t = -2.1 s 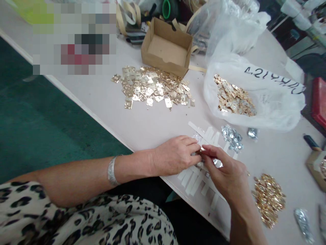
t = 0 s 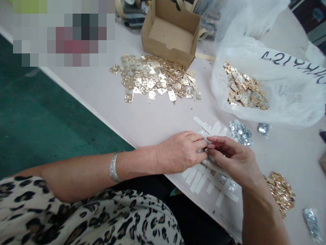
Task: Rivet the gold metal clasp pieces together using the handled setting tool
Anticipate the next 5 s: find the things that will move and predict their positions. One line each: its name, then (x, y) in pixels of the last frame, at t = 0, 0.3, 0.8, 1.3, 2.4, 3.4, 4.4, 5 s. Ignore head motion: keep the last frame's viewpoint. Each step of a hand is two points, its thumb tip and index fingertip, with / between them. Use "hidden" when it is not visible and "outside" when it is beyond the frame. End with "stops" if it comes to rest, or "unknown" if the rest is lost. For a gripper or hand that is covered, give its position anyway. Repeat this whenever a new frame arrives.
white-handled setting tool: (215, 167) (215, 167) (215, 167) (215, 167) (220, 170) (233, 160) (238, 161) (236, 160)
right hand: (209, 151)/(207, 141) (209, 149)/(207, 135) (210, 149)/(207, 137) (211, 150)/(211, 138) (210, 171)/(210, 160) (269, 162)/(262, 176) (289, 163)/(272, 182) (272, 156)/(266, 182)

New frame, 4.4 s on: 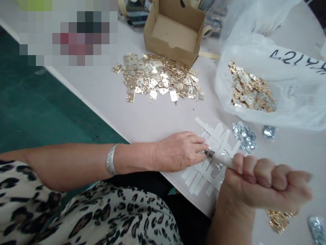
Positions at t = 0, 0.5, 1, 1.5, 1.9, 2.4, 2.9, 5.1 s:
white-handled setting tool: (239, 165) (237, 165) (258, 180) (266, 202) (245, 172) (235, 163) hidden (236, 193)
left hand: (200, 159)/(202, 157) (202, 160)/(199, 158) (206, 156)/(210, 157) (214, 166)/(205, 156) (197, 164)/(204, 158) (197, 162)/(203, 158) (195, 163)/(197, 158) (176, 97)/(177, 98)
right hand: (295, 171)/(275, 190) (276, 164)/(268, 190) (296, 182)/(294, 206) (320, 218)/(302, 237) (290, 180)/(280, 195) (274, 169)/(266, 181) unknown

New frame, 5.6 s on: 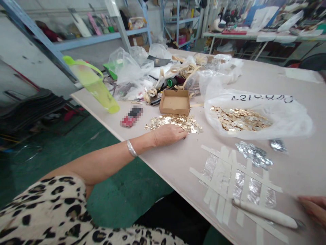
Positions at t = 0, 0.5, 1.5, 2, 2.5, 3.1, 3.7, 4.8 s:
gold clasp plate: hidden (192, 130) (224, 175) (225, 176) (222, 175) (221, 173) (220, 173) (219, 175)
small gold clasp fitting: hidden (269, 196) (227, 177) (227, 175) hidden hidden hidden hidden
small silver backing plate: hidden hidden hidden hidden hidden hidden (264, 163) (222, 174)
left hand: (183, 136)/(184, 136) (186, 133)/(191, 133) (222, 176)/(230, 176) (221, 178)/(228, 178) (217, 180)/(225, 178) (214, 181)/(222, 180) (215, 181)/(222, 180) (217, 184)/(218, 181)

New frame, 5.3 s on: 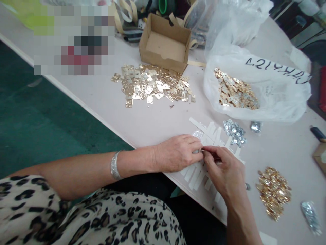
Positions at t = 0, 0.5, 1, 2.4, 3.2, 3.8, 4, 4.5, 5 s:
white-handled setting tool: (248, 186) (259, 186) (231, 162) (225, 162) (263, 186) (241, 171) (232, 162) (226, 155) (233, 164)
left hand: (198, 159)/(198, 156) (198, 157)/(201, 155) (198, 158)/(201, 155) (198, 157)/(195, 157) (204, 151)/(207, 153) (199, 170)/(196, 164) (196, 163)/(202, 156) (195, 161)/(200, 156) (197, 161)/(195, 159)
right hand: (210, 154)/(206, 150) (245, 183)/(250, 173) (274, 160)/(257, 176) (220, 147)/(222, 169) (267, 168)/(265, 192) (277, 172)/(268, 188) (263, 159)/(257, 174) (255, 152)/(252, 165) (229, 151)/(230, 171)

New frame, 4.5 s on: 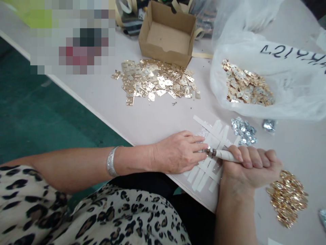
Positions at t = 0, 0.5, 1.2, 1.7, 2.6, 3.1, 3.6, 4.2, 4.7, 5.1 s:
white-handled setting tool: (233, 157) (242, 171) (234, 179) (239, 182) stops
gold clasp plate: (207, 150) (205, 149) (207, 153) (209, 151) (248, 63) hidden hidden hidden hidden hidden
gold clasp plate: hidden hidden hidden hidden hidden hidden hidden (214, 141) (214, 147) (211, 151)
small gold clasp fitting: hidden hidden hidden hidden hidden hidden (258, 179) (217, 152) (214, 156) (208, 160)
left hand: (199, 162)/(204, 157) (200, 162)/(198, 159) (204, 157)/(207, 149) (208, 154)/(210, 152) (234, 71)/(243, 68) (198, 98)/(199, 95) (200, 93)/(204, 94) (212, 141)/(223, 138) (211, 149)/(222, 149) (211, 155)/(219, 150)
right hand: (267, 154)/(263, 168) (237, 154)/(238, 177) (218, 165)/(229, 177) (274, 179)/(277, 173) unknown

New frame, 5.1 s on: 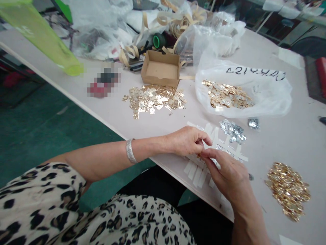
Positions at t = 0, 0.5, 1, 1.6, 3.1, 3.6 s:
white-handled setting tool: (251, 177) (251, 177) (251, 177) (251, 177) (238, 164) (222, 153)
gold clasp plate: (203, 148) (205, 141) (203, 146) (201, 150) (200, 149) (198, 148)
left hand: (204, 151)/(210, 147) (204, 147)/(214, 146) (198, 153)/(209, 152) (197, 156)/(200, 155) (194, 157)/(199, 154) (194, 156)/(197, 154)
right hand: (205, 158)/(202, 154) (207, 152)/(205, 143) (235, 150)/(235, 143) (236, 142)/(234, 136) (238, 169)/(241, 159) (253, 143)/(249, 161)

